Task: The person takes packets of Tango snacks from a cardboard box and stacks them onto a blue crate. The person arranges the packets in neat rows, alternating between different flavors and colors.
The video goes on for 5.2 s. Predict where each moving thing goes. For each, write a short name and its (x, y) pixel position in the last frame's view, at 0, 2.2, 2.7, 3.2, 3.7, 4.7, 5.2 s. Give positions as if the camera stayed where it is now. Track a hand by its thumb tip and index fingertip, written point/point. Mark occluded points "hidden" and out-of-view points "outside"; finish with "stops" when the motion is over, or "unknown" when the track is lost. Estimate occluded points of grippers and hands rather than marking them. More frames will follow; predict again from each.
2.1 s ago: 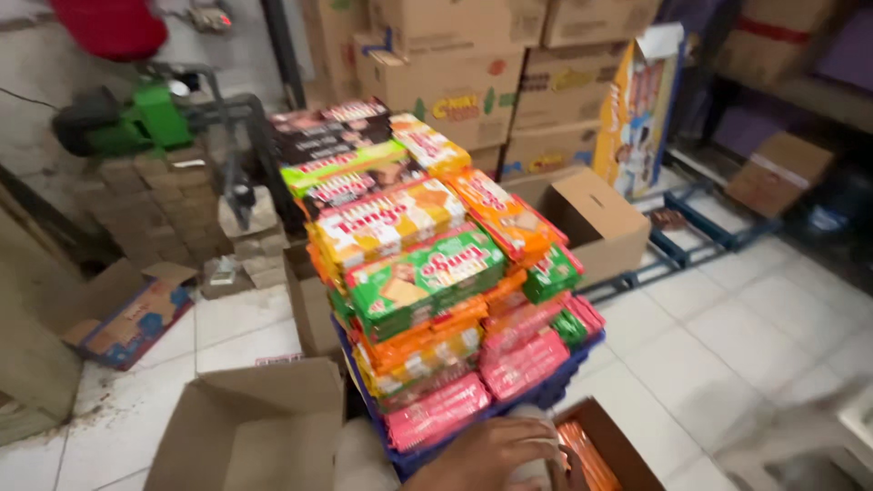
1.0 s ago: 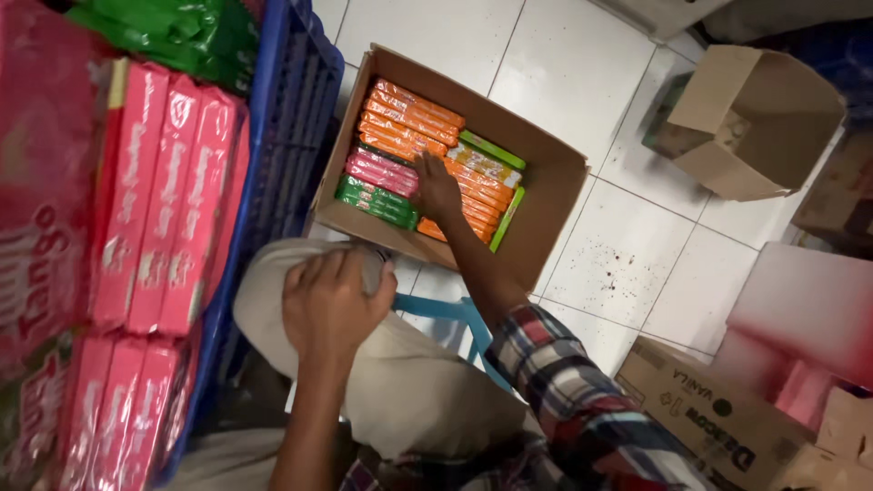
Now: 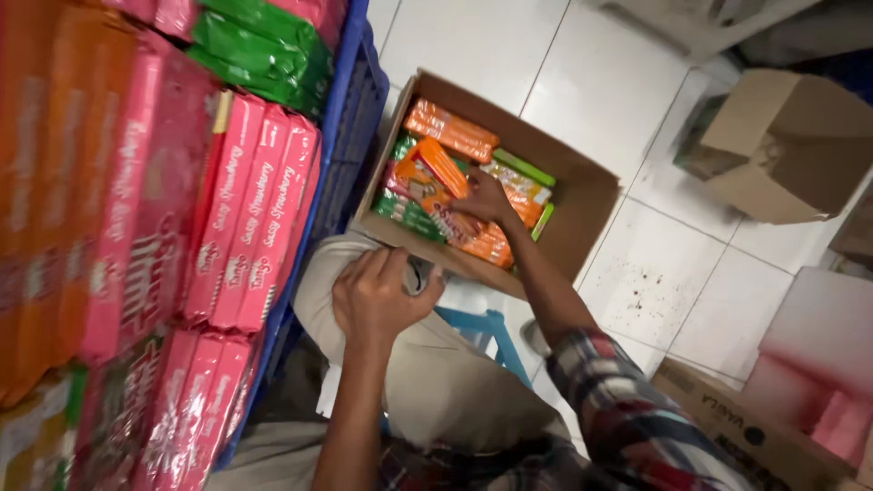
bunch of orange Tango wafer packets: (453, 131) (453, 131) (453, 131) (453, 131) (453, 131) (453, 131) (428, 115)

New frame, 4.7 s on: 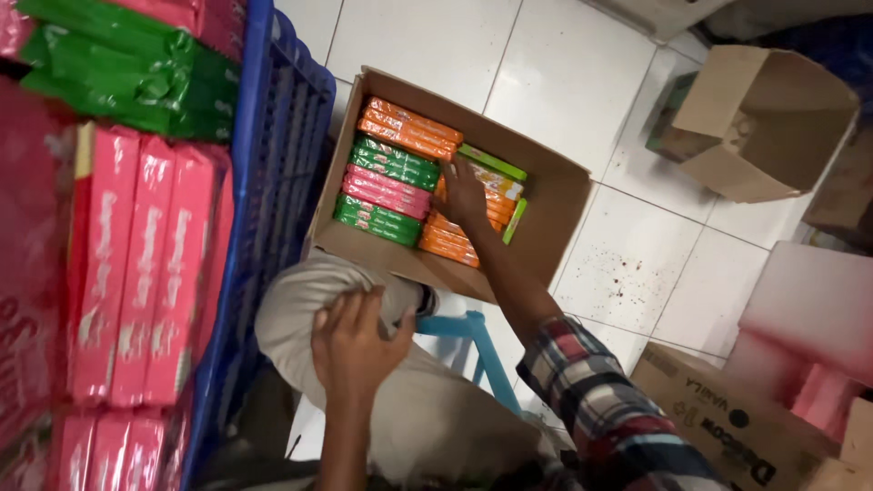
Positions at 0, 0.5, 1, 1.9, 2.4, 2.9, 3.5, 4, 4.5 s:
bunch of orange Tango wafer packets: (412, 128) (396, 136) (425, 198) (312, 226) outside hidden hidden hidden hidden
left hand: (412, 311)/(384, 294) (404, 297)/(372, 290) (409, 288)/(372, 265) (351, 223)/(213, 180) outside outside outside outside outside
right hand: (430, 201)/(438, 157) (420, 154)/(413, 124) (441, 223)/(445, 191) (523, 213)/(497, 160) (473, 248)/(466, 214) (434, 243)/(426, 210) (434, 269)/(425, 229) (428, 277)/(422, 235) (418, 276)/(412, 242)

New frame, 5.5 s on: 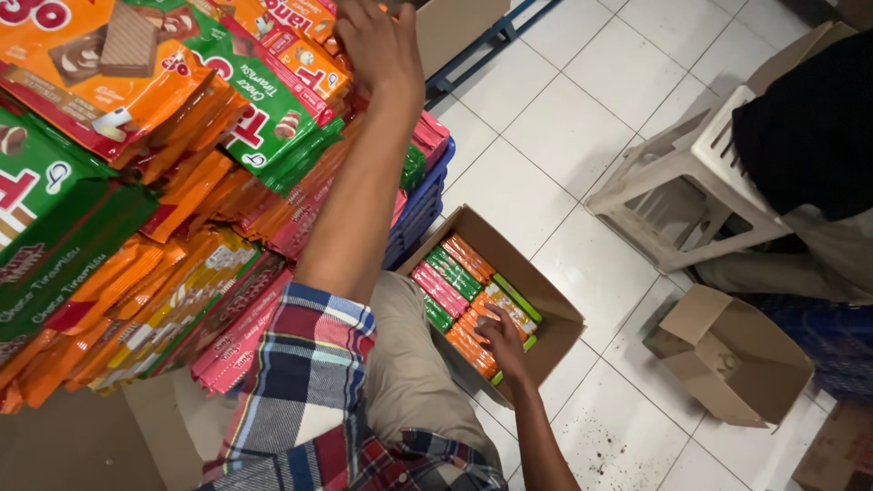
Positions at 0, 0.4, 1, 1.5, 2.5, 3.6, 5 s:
bunch of orange Tango wafer packets: (362, 30) (353, 32) (348, 20) stops
bunch of orange Tango wafer packets: (471, 351) (471, 351) (471, 351) (471, 351) (471, 351) (484, 348) (473, 325)
left hand: (393, 74)/(391, 20) (388, 52)/(381, 8) (393, 18)/outside (444, 32)/outside (442, 298)/(443, 294) (436, 273)/(441, 277) (439, 288)/(432, 293)
right hand: (485, 330)/(485, 311) (483, 331)/(484, 314) (481, 329)/(482, 316) (483, 329)/(481, 311) (473, 331)/(480, 327) (454, 334)/(461, 325) (496, 333)/(494, 323)

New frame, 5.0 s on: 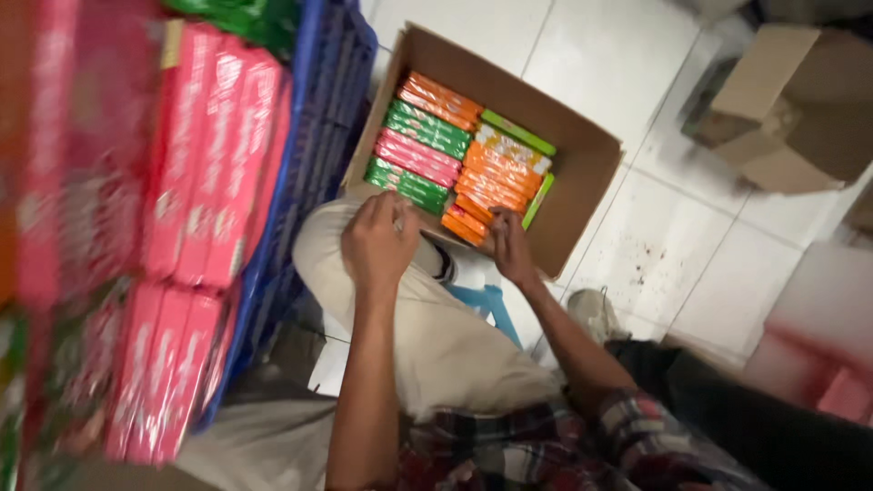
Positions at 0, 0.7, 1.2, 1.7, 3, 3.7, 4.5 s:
bunch of orange Tango wafer packets: (468, 224) (382, 338) (239, 473) hidden hidden hidden hidden
left hand: (405, 208)/(398, 219) (386, 305)/(336, 268) (320, 454)/(216, 379) outside/(88, 489) (381, 383)/(371, 375) (255, 368)/(243, 369) (433, 292)/(423, 285)
right hand: (499, 223)/(493, 209) (439, 422)/(432, 390) (334, 324)/(361, 200) unknown

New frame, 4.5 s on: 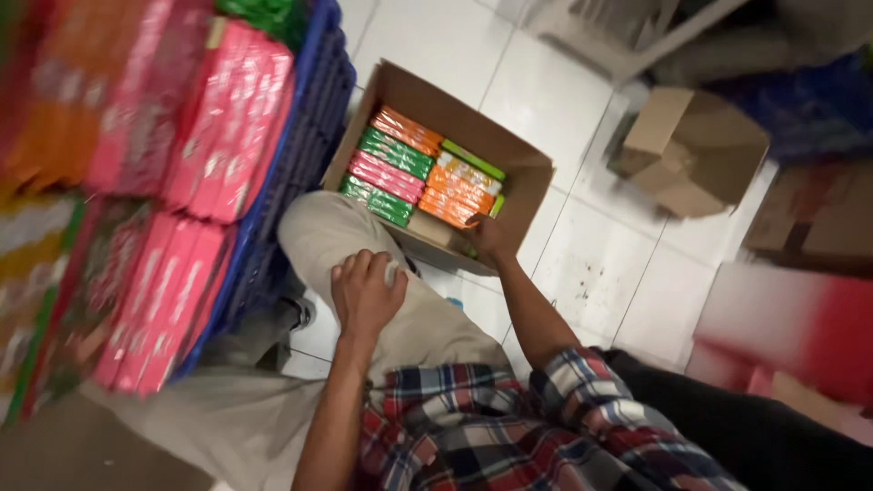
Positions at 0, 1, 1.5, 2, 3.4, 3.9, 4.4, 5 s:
left hand: (399, 274)/(390, 266) (385, 240)/(378, 261) (378, 245)/(373, 245) (377, 258)/(341, 226) unknown
right hand: (457, 229)/(463, 220) (415, 204)/(411, 198) (436, 210)/(451, 185) (488, 200)/(520, 161) (273, 164)/(266, 122) (265, 199)/(254, 167) (269, 228)/(258, 203) (265, 247)/(258, 223)

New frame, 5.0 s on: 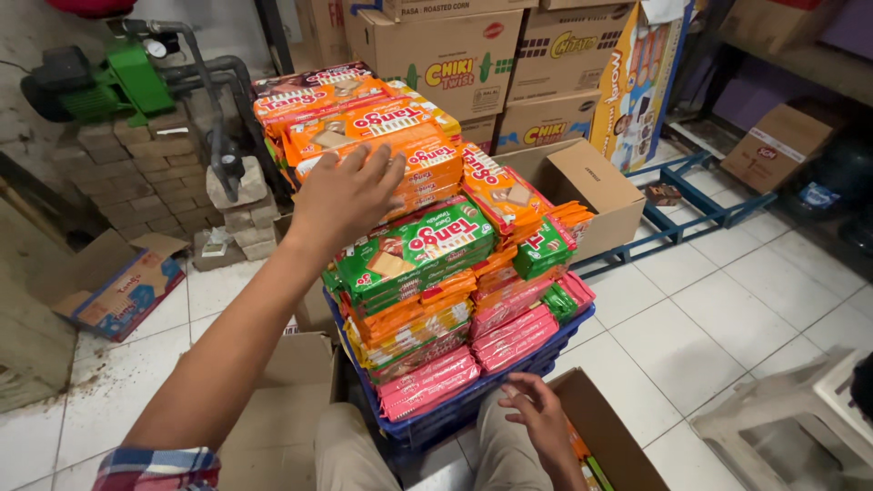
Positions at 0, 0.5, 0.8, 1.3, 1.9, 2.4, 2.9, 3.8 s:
left hand: (402, 207)/(399, 161) (400, 200)/(388, 146) (405, 194)/(376, 140) (402, 204)/(379, 139) (428, 221)/(389, 149) (529, 475)/(536, 458) outside/(542, 480) (551, 459)/(541, 452)
right hand: (511, 392)/(510, 383) (513, 394)/(510, 383) (510, 392)/(508, 385) (508, 391)/(504, 385) (508, 397)/(506, 387) (590, 473)/(587, 472) outside outside/(593, 485)

